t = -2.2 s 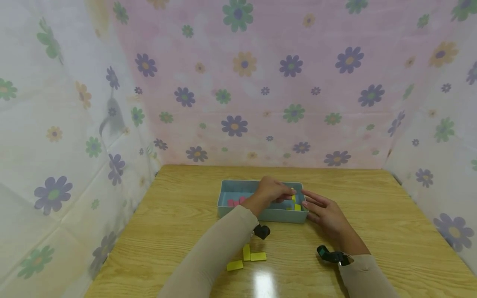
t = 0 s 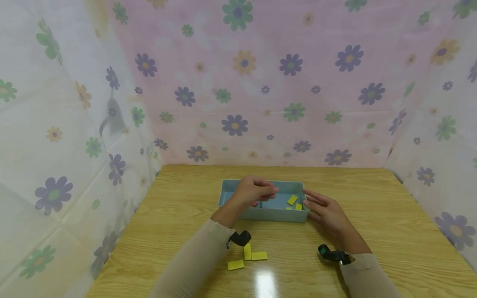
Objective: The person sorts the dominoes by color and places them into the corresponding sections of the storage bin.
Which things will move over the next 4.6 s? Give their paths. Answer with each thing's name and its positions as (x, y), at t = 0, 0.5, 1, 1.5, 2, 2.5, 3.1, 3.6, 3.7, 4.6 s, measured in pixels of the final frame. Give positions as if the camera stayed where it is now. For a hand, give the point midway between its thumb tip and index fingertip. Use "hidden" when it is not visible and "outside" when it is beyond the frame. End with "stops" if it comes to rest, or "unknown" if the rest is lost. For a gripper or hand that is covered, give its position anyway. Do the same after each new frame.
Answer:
yellow domino: (236, 265) (236, 265) (236, 265) (236, 265) (236, 265) (236, 263) (240, 251) (243, 246) stops
left hand: (283, 189) (270, 193) (258, 208) (249, 232) (245, 252) (244, 258) (245, 248) (247, 249) stops

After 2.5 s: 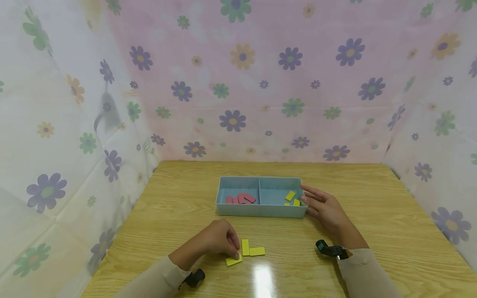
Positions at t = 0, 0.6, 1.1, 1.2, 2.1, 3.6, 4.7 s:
yellow domino: (234, 260) (238, 248) (241, 243) (241, 243) (242, 242) (245, 233) (259, 215)
left hand: (242, 255) (243, 245) (245, 246) (245, 246) (247, 244) (250, 233) (264, 215)

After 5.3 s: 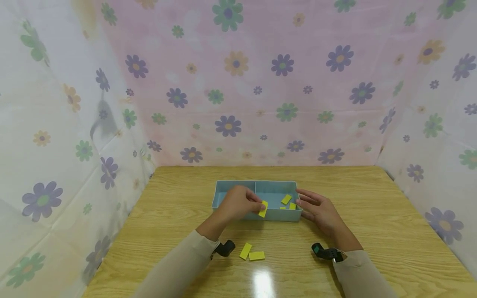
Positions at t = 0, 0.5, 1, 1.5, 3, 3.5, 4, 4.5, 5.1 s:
yellow domino: (263, 209) (266, 201) (268, 194) (273, 191) (277, 191) (278, 191) (276, 205) stops
left hand: (268, 208) (272, 200) (274, 192) (279, 189) (284, 189) (284, 188) (283, 187) (282, 187) (279, 191)

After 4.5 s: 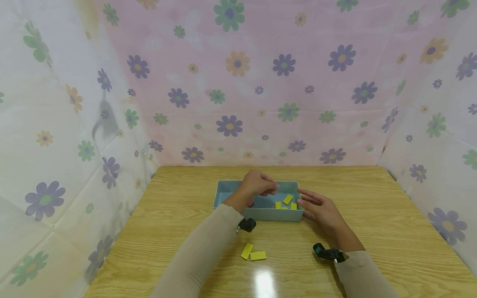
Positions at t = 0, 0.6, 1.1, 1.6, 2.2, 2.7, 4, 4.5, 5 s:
yellow domino: (247, 251) (247, 251) (247, 251) (247, 251) (247, 251) (247, 251) (247, 251) (249, 251) (250, 242)
yellow domino: (258, 256) (258, 256) (258, 256) (258, 256) (258, 256) (258, 256) (258, 256) (259, 255) (259, 246)
left hand: (283, 187) (280, 191) (277, 194) (271, 200) (264, 215) (253, 228) (253, 252) (254, 253) (255, 245)

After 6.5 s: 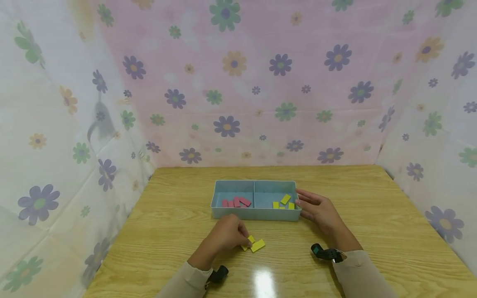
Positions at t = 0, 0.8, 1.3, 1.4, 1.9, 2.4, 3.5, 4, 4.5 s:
yellow domino: (248, 243) (251, 231) (254, 223) (254, 221) (257, 211) (260, 206) (266, 194) (269, 187) (270, 188)
left hand: (254, 244) (257, 232) (259, 224) (259, 222) (262, 212) (266, 206) (272, 193) (275, 186) (275, 187)

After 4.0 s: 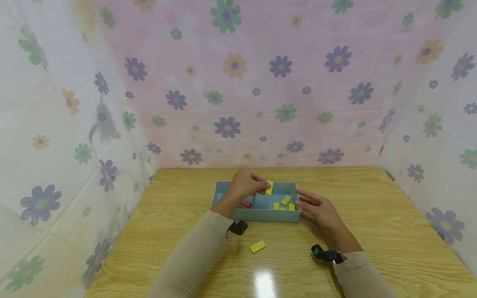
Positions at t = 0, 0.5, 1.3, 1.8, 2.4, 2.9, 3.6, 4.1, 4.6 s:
yellow domino: (269, 188) (270, 188) (267, 189) (268, 188) (270, 189) (271, 188) (269, 203) stops

